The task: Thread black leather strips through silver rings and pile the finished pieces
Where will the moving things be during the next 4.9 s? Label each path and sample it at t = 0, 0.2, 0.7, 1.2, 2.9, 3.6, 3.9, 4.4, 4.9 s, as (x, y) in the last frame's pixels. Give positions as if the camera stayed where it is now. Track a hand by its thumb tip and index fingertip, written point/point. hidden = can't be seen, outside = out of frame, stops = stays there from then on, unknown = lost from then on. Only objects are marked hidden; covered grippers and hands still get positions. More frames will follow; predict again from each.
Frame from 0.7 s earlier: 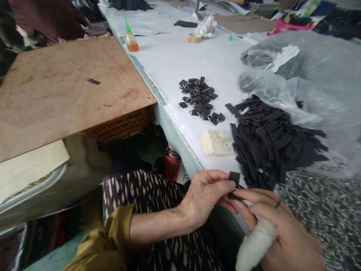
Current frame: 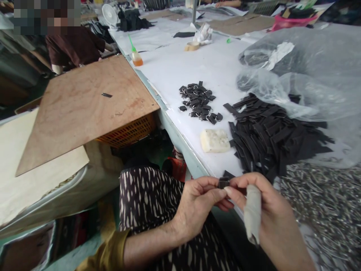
awl with white wrapped handle: (253, 211) (255, 218) (251, 226) (245, 218) (291, 156) (254, 147) (244, 146) (274, 150) (270, 155)
black leather strip: (224, 183) (222, 188) (219, 194) (214, 190) (203, 173) (205, 161) (205, 163) stops
left hand: (228, 190)/(230, 190) (225, 194)/(227, 194) (223, 204)/(225, 202) (224, 199)/(227, 193) (211, 175)/(210, 178) (210, 162)/(212, 168) (209, 164)/(210, 170) (210, 165)/(211, 172) (211, 169)/(211, 173)
right hand: (230, 188)/(236, 191) (229, 192)/(238, 194) (226, 200)/(235, 203) (220, 195)/(230, 199) (250, 144)/(255, 150) (224, 139)/(228, 143) (219, 139)/(223, 143) (237, 145)/(241, 148) (233, 153)/(239, 159)

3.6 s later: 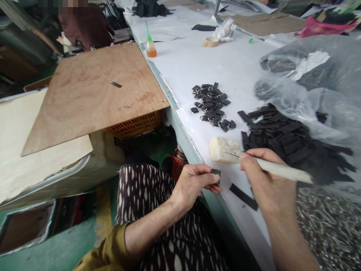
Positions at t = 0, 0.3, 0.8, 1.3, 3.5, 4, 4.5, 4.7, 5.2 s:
awl with white wrapped handle: (275, 169) (263, 164) (302, 178) (300, 186) hidden hidden outside outside outside
black leather strip: (215, 173) (215, 174) (217, 175) (216, 179) (219, 183) hidden hidden hidden hidden
black leather strip: (244, 196) (244, 196) (244, 196) (244, 196) (244, 196) (244, 196) (251, 201) (252, 200) (255, 200)
left hand: (221, 176)/(222, 181) (220, 177)/(219, 183) (222, 180)/(221, 186) (224, 185)/(222, 188) (225, 187)/(222, 189) (229, 114)/(227, 103) (241, 198)/(244, 199) (242, 200)/(244, 201) (250, 205)/(256, 207)
right hand: (241, 154)/(244, 158) (234, 152)/(237, 156) (255, 163)/(259, 167) (252, 173)/(257, 180) unknown

